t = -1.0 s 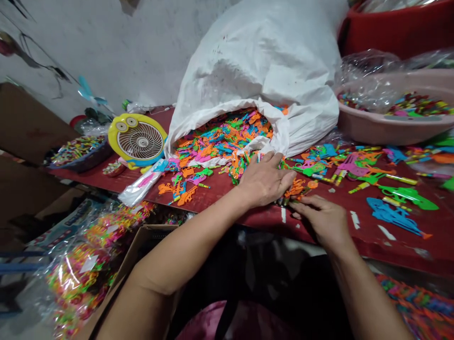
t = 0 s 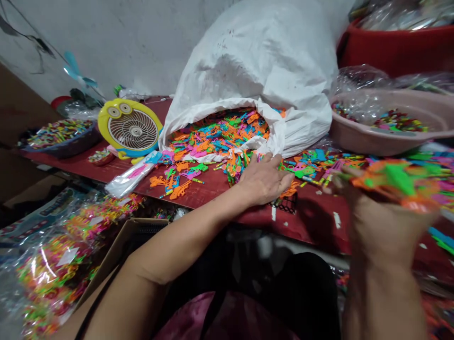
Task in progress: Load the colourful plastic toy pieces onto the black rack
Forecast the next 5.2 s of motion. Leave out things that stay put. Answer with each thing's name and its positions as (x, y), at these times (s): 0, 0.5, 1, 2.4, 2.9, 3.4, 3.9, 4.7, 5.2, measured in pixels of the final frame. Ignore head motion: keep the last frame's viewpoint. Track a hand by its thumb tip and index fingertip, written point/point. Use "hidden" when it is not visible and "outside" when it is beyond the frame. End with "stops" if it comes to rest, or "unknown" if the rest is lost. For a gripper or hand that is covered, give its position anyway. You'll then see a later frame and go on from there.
orange and green toy pieces: (394, 181) (328, 176) (328, 176) hidden hidden hidden hidden hidden hidden
orange toy gun: hidden hidden (284, 190) (330, 175) (310, 188) (314, 206) stops
green toy gun with orange tip: hidden hidden hidden hidden hidden hidden hidden (281, 186) (265, 205)
left hand: (295, 179)/(286, 182) (279, 162)/(282, 159) (279, 174)/(284, 166) (282, 173)/(287, 165) (282, 173)/(287, 164) (280, 172)/(286, 163) (280, 173)/(286, 163) (284, 173)/(288, 165) (273, 179)/(280, 171)
right hand: (312, 188)/(309, 182) (306, 203)/(303, 198) (278, 204)/(278, 203) (314, 192)/(315, 196) (293, 199)/(294, 200) (274, 200)/(274, 203) (274, 200)/(276, 200) (272, 200)/(286, 186) (275, 196)/(289, 178)

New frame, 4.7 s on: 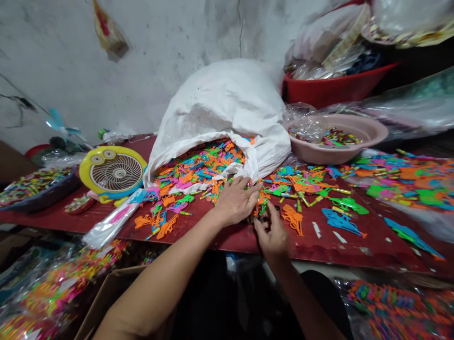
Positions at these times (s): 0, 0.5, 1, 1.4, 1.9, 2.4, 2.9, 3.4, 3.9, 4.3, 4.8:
black plastic rack: (257, 215) (257, 215) (252, 227) (252, 228) (230, 232) (218, 230) (214, 227) (215, 227) (214, 230) (213, 232) (213, 227)
green toy gun with orange tip: (262, 203) (250, 225) (305, 193) (277, 209) stops
left hand: (259, 193)/(263, 184) (251, 200)/(257, 190) (241, 205)/(252, 189) (257, 210)/(248, 189) (227, 219)/(237, 205) (221, 236)/(194, 215) (210, 230)/(207, 211) (210, 234)/(195, 217) (216, 218)/(214, 218) (218, 218)/(214, 220) (217, 223)/(216, 219)
right hand: (256, 219)/(266, 203) (254, 216)/(263, 197) (295, 201)/(308, 186) (289, 214)/(285, 199) (250, 229)/(244, 221) (231, 222)/(228, 215) (222, 227)/(222, 226) stops

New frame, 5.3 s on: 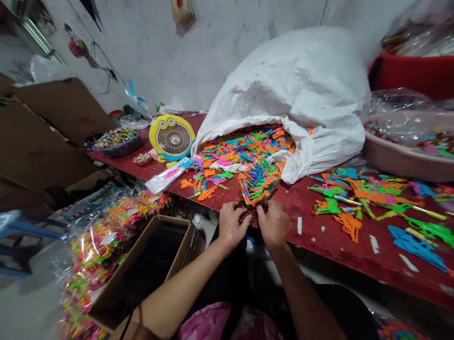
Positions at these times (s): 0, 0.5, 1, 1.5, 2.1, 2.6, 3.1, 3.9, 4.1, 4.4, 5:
black plastic rack: (254, 204) (273, 201) (273, 203) (276, 204) (275, 200) (274, 200) (277, 206) (278, 214) (270, 212) (264, 212) (270, 214)
green toy gun with orange tip: hidden (291, 197) (293, 204) (300, 197) (295, 202) (301, 208) (329, 208) (329, 195) stops
left hand: (249, 216)/(248, 210) (290, 239)/(286, 212) (291, 237)/(286, 216) (294, 234)/(286, 212) (291, 234)/(287, 217) (293, 234)/(285, 221) (296, 236)/(288, 209) (274, 225)/(271, 220) (268, 211)/(260, 200) (260, 207)/(257, 203) (260, 209)/(257, 210)
right hand: (263, 204)/(265, 207) (285, 203)/(286, 210) (287, 205)/(288, 212) (289, 205)/(291, 209) (290, 204)/(293, 212) (291, 206)/(293, 213) (343, 193)/(349, 209) (307, 215)/(302, 207) (283, 221)/(281, 214) (276, 227)/(275, 217) (287, 225)/(279, 213)

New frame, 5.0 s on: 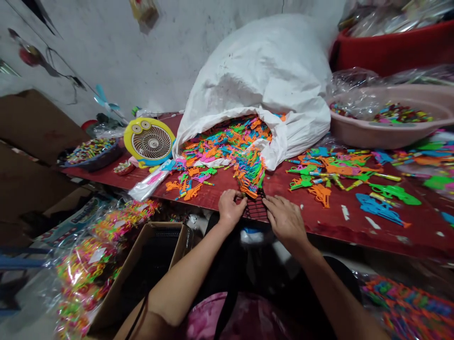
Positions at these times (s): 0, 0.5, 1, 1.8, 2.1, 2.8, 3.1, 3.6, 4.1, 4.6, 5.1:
black plastic rack: (254, 202) (260, 191) (267, 191) (272, 184) (270, 181) (265, 195) (264, 196) (264, 192) (274, 189) (264, 194) (268, 194)
left hand: (244, 199)/(241, 201) (269, 210)/(274, 208) (254, 197)/(256, 195) (265, 162)/(259, 154) (266, 164)/(259, 153) (280, 163)/(267, 164) (275, 188)/(274, 171) (275, 188)/(271, 178) (273, 189)/(268, 181) (271, 190)/(270, 177) (270, 192)/(271, 177)
right hand: (269, 209)/(262, 200) (291, 192)/(278, 185) (295, 189)/(286, 183) (299, 188)/(290, 175) (301, 188)/(292, 175) (280, 197)/(275, 194) (278, 197)/(275, 196) (275, 195)/(277, 193) (302, 181)/(301, 179) (273, 199)/(273, 204) (271, 197)/(275, 197)

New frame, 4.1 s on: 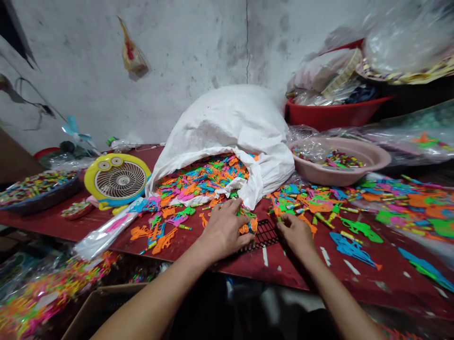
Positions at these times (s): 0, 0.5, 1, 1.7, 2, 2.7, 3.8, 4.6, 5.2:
black plastic rack: (255, 236) (245, 242) (249, 242) (248, 243) (254, 245) (248, 245) (231, 258) (222, 256) (221, 248)
left hand: (254, 236)/(248, 225) (252, 237)/(250, 221) (251, 239)/(251, 220) (233, 240)/(243, 225) (242, 234)/(246, 209) (237, 218)/(243, 203) (229, 236)/(232, 205) (214, 237)/(208, 223) (213, 236)/(208, 216)
right hand: (281, 221)/(280, 219) (256, 246)/(256, 251) (253, 245)/(257, 243) (290, 221)/(296, 218) (297, 224)/(298, 220) (256, 225)/(248, 221) (233, 241)/(231, 241) (222, 238)/(223, 225) (264, 219)/(268, 217)

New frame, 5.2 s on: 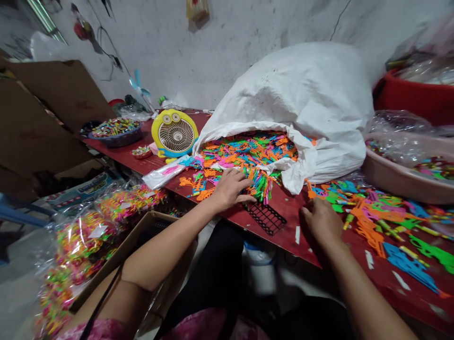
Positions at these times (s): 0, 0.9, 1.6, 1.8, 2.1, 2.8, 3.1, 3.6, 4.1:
black plastic rack: (261, 214) (269, 207) (270, 205) (270, 205) (270, 204) (270, 203) (268, 202) (266, 201) (271, 204)
blue and orange toy gun: (313, 193) (307, 198) (309, 199) (309, 198) (307, 199) (310, 204) stops
right hand: (306, 206)/(310, 206) (300, 211)/(302, 210) (299, 212)/(301, 211) (300, 212)/(303, 212) (299, 212)/(301, 210) (264, 207)/(261, 203) (261, 205)/(258, 206) (305, 212)/(310, 217) (311, 219)/(312, 217)

